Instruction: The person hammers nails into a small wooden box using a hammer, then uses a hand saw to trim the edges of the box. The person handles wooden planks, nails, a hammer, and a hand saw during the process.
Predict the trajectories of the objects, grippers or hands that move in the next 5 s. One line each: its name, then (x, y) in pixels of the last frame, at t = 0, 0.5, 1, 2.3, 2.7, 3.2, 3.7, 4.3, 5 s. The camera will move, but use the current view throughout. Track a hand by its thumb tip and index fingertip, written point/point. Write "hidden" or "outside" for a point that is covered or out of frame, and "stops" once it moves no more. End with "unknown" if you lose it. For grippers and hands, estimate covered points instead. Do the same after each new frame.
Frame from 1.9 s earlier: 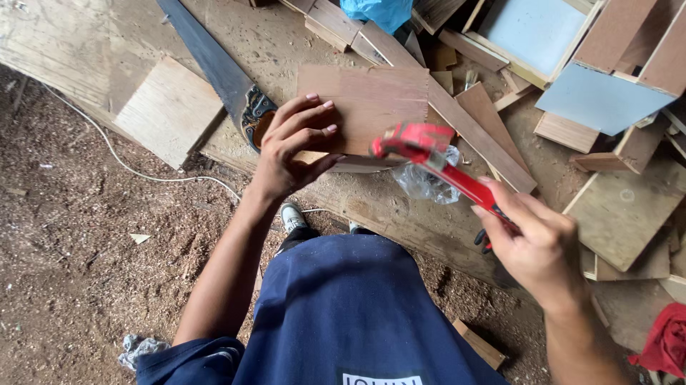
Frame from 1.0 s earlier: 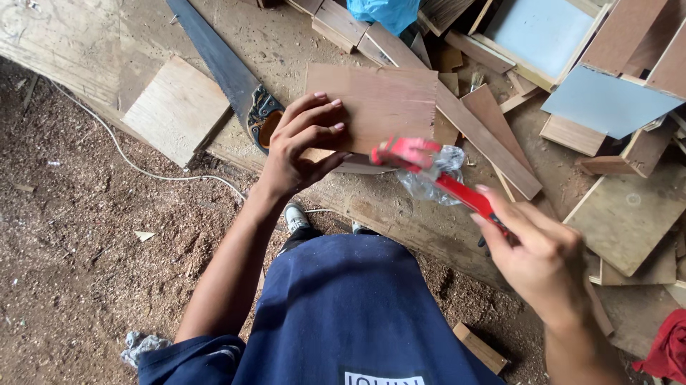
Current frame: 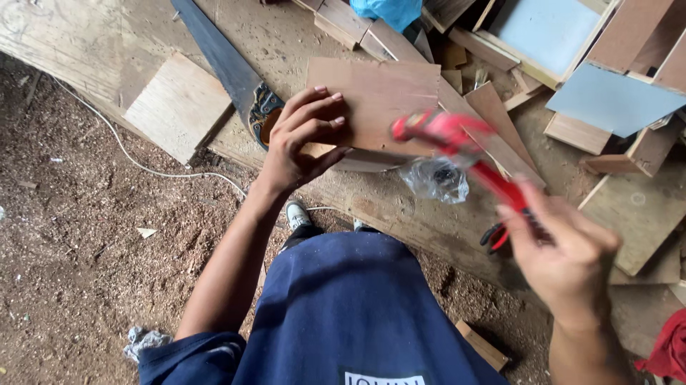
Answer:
red claw hammer: (477, 166) (495, 155) (489, 156) (438, 173) (438, 166) (441, 167) (437, 157) (439, 153) (538, 214)
small plywood box: (373, 109) (373, 108) (373, 107) (376, 111) (370, 110) (368, 110) (368, 111) (371, 119) (405, 130)
left hand: (347, 148)/(338, 124) (347, 147)/(339, 122) (346, 147)/(338, 120) (354, 155)/(342, 122) (369, 151)/(341, 116) (364, 148)/(339, 126) (363, 151)/(341, 129) (362, 162)/(353, 131) (514, 226)/(514, 217)
right hand: (510, 212)/(521, 182) (518, 203)/(536, 181) (511, 202)/(533, 176) (475, 214)/(484, 184) (468, 208)/(479, 177) (460, 209)/(475, 178) (459, 195)/(470, 169) (448, 200)/(462, 184) (497, 251)/(499, 243)

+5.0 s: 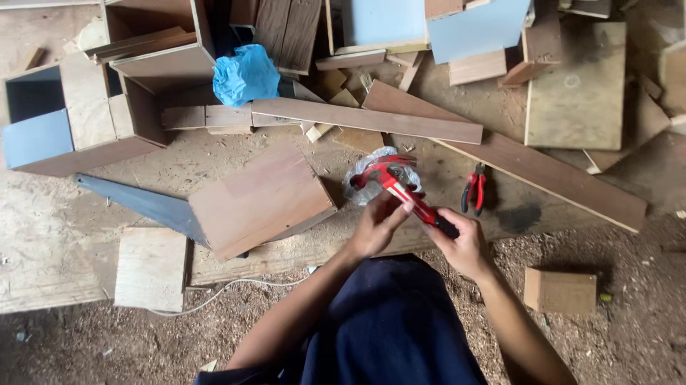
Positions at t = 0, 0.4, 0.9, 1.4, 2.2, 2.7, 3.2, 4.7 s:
red claw hammer: (401, 192) (385, 180) (375, 197) stops
small plywood box: (263, 202) (263, 202) (263, 202) (263, 202) (263, 202) (263, 202) (253, 199) (271, 156)
left hand: (410, 203)/(416, 190) (371, 176)/(377, 181) (364, 187)/(368, 195) (370, 194)/(368, 196) (374, 196)/(375, 195) (356, 252)/(350, 236) (163, 215)/(170, 212) (180, 233)/(190, 232)
right hand: (427, 226)/(426, 216) (397, 183)/(393, 180) (380, 185)/(381, 183) (377, 182)/(377, 180) (390, 192)/(383, 199) (363, 256)/(362, 249) (295, 239)/(311, 189) (273, 189)/(255, 175)

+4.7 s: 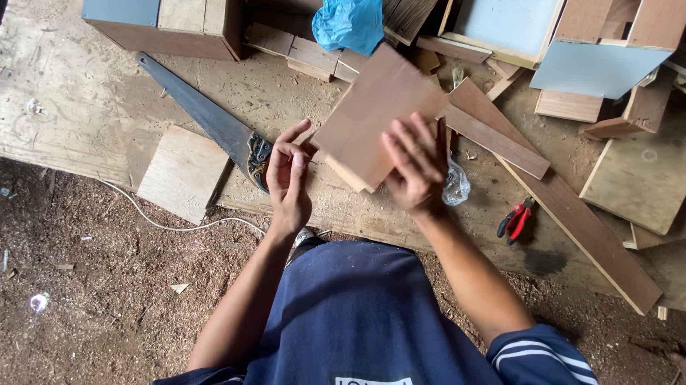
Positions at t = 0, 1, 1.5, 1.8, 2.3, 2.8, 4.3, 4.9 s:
small plywood box: (377, 118) (316, 183) (325, 193) (336, 180) (350, 173) (346, 177) (299, 254) (250, 237)
left hand: (302, 153)/(308, 156) (392, 213)/(392, 204) (414, 197)/(415, 190) (450, 193)/(446, 187) (460, 185)/(458, 183) (461, 236)/(474, 225) (311, 311)/(239, 277) (289, 267)/(292, 244)
right hand: (389, 149)/(387, 129) (397, 166)/(396, 172) (410, 177)/(401, 172) (409, 176)/(399, 175) (443, 172)/(423, 171) (424, 176)/(413, 176) (333, 184)/(327, 193) (354, 169)/(341, 173)

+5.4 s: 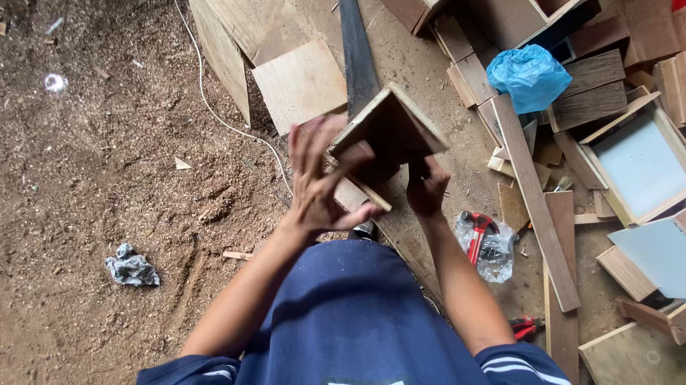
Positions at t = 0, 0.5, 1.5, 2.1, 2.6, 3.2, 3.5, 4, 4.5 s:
small plywood box: (384, 144) (442, 188) (422, 163) (446, 168) (441, 160) (441, 160) (461, 152) (428, 150) (412, 149)
hand saw with black handle: (360, 66) (360, 66) (341, 75) (351, 94) (357, 124) (356, 152) (356, 143) (370, 193) (382, 211)
left hand: (383, 202)/(360, 150) (401, 210)/(396, 157) (341, 162)/(339, 147) (356, 184)/(349, 168) (355, 226)/(354, 205) (344, 170)/(345, 157) (422, 186)/(456, 150) (421, 170)/(430, 167) (405, 179)/(388, 184)
right hand: (410, 156)/(407, 159) (441, 211)/(439, 203) (372, 215)/(383, 212) (369, 209)/(373, 201) (354, 191)/(360, 192) (392, 227)/(393, 233) (401, 232)/(402, 228) (402, 254)/(404, 253) (402, 255)/(407, 259)

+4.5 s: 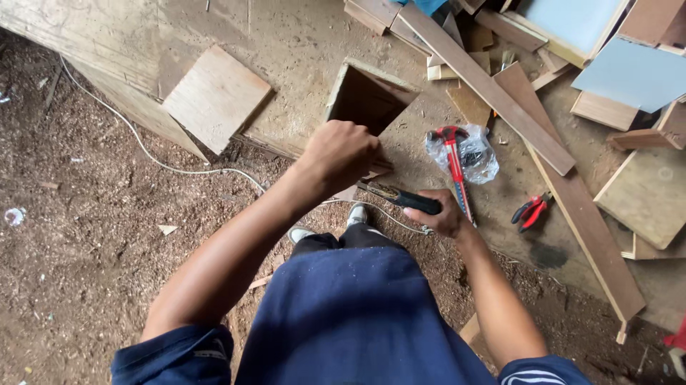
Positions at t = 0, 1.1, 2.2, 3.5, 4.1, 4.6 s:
small plywood box: (364, 112) (361, 131) (357, 126) (365, 129) (359, 129) (365, 127)
hand saw with black handle: (367, 185) (378, 207) (362, 203) (370, 199) (379, 206) (374, 199)
left hand: (371, 147)/(357, 160) (356, 177)/(356, 182) (358, 180)/(354, 185) stops
right hand: (406, 213)/(413, 213) (408, 229)/(417, 222) (387, 227)/(399, 230) (392, 220)/(407, 223) (419, 235)/(431, 233) (403, 225)/(418, 227)

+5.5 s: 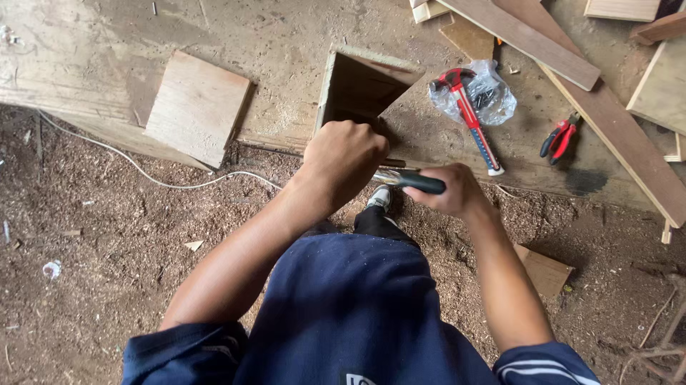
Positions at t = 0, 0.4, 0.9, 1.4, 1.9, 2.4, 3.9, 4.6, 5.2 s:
small plywood box: (361, 96) (361, 96) (361, 99) (360, 104) (356, 106) (360, 103) (358, 99) (359, 95) (379, 110)
hand saw with black handle: (383, 176) (394, 179) (390, 175) (394, 181) (389, 182) (389, 179) (379, 175) (375, 176) (406, 190)
left hand: (365, 156)/(362, 164) (362, 154)/(359, 162) (367, 162)/(362, 170) (366, 159)/(362, 165) (365, 157)/(364, 164) (369, 158)/(366, 165) (366, 158)/(362, 164) (364, 152)/(362, 158) (391, 172)/(385, 173)
right hand: (405, 192)/(421, 191) (447, 202)/(457, 193) (438, 196)/(448, 186) (446, 201)/(454, 194) (443, 205)/(454, 198) (436, 201)/(450, 195) (394, 190)/(405, 183) (377, 189)/(391, 181) (410, 201)/(421, 193)

